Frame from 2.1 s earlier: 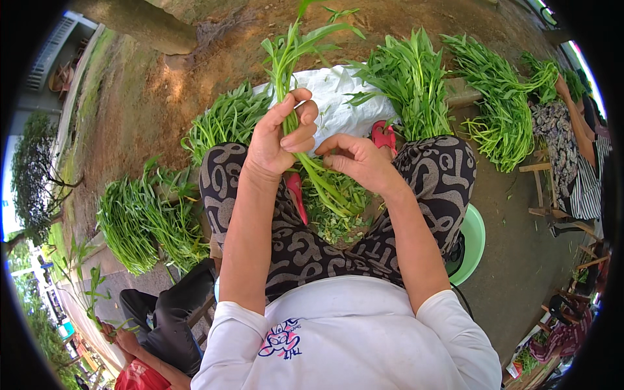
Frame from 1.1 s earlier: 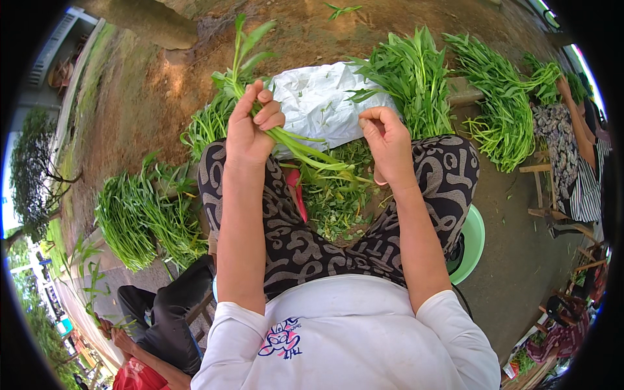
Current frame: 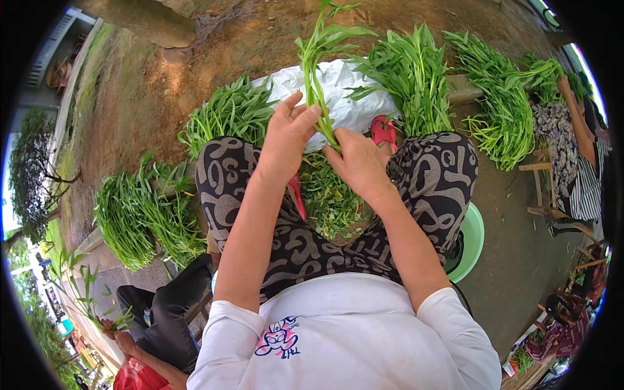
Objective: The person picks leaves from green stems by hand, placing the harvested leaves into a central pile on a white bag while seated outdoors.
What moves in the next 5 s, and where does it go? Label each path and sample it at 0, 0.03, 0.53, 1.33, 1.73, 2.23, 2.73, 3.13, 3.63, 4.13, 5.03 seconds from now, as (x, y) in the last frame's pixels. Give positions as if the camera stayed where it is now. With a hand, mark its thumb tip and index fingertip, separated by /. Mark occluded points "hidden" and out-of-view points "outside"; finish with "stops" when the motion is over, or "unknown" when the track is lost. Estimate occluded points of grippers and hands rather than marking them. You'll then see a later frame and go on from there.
bunch of leafy green stems: (317, 100) (318, 100) (308, 105) (297, 104) (299, 108) (300, 108) (298, 106) (299, 106) (298, 107) (301, 107) (308, 112)
left hand: (316, 106)/(306, 96) (319, 108)/(306, 97) (307, 110)/(321, 97) (305, 105)/(318, 102) (311, 114)/(319, 105) (311, 113)/(320, 108) (309, 111)/(318, 106) (309, 111)/(319, 105) (308, 113)/(319, 106) (310, 114)/(321, 109) (318, 115)/(331, 114)
right hand: (328, 150)/(340, 144) (329, 149)/(341, 143) (310, 171)/(320, 148) (332, 148)/(331, 141) (346, 132)/(344, 121) (351, 123)/(349, 126) (336, 138)/(339, 139) (340, 131)/(338, 133) (332, 137)/(331, 134) (339, 133)/(339, 135) (330, 144)/(327, 149)

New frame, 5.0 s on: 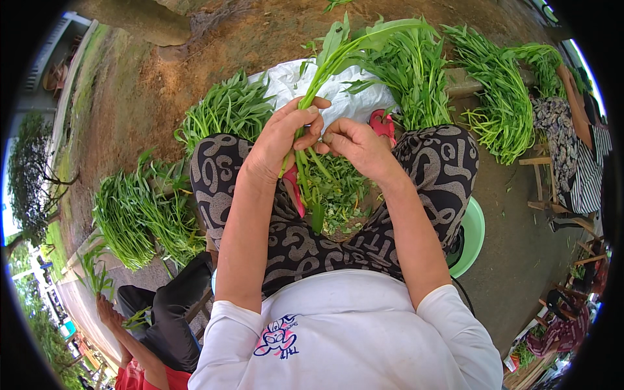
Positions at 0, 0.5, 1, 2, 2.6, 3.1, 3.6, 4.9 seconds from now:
bunch of leafy green stems: (304, 105) (301, 105) (301, 104) (292, 107) (277, 103) (271, 107) (287, 103) (290, 109)
left hand: (315, 109)/(328, 107) (313, 108)/(326, 104) (312, 107)/(325, 104) (298, 98)/(312, 95) (285, 95)/(294, 90) (273, 88)/(278, 86) (297, 95)/(294, 83) (303, 94)/(305, 101)
right hand: (327, 138)/(324, 143) (327, 131)/(332, 130) (343, 115)/(332, 127) (320, 145)/(321, 141) (339, 138)/(338, 132) (314, 148)/(319, 143) (328, 140)/(327, 137) (330, 138)/(328, 126)

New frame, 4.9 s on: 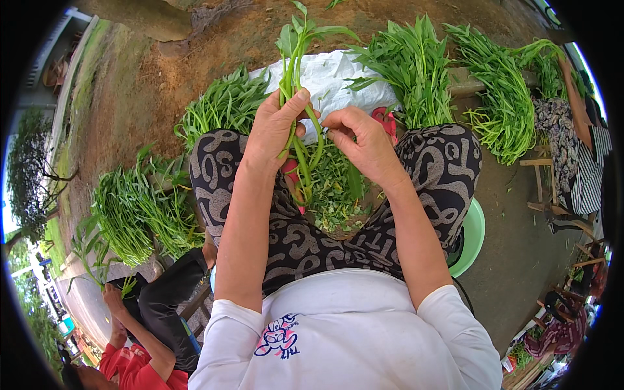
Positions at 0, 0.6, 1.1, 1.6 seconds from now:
bunch of leafy green stems: (292, 105) (290, 106) (268, 98) (249, 97)
left hand: (305, 90)/(307, 97) (303, 91)/(305, 98) (279, 85)/(284, 92) (256, 83)/(261, 90)
right hand: (332, 135)/(329, 123) (335, 127)/(338, 122) (352, 120)/(349, 113) (342, 136)/(343, 130)

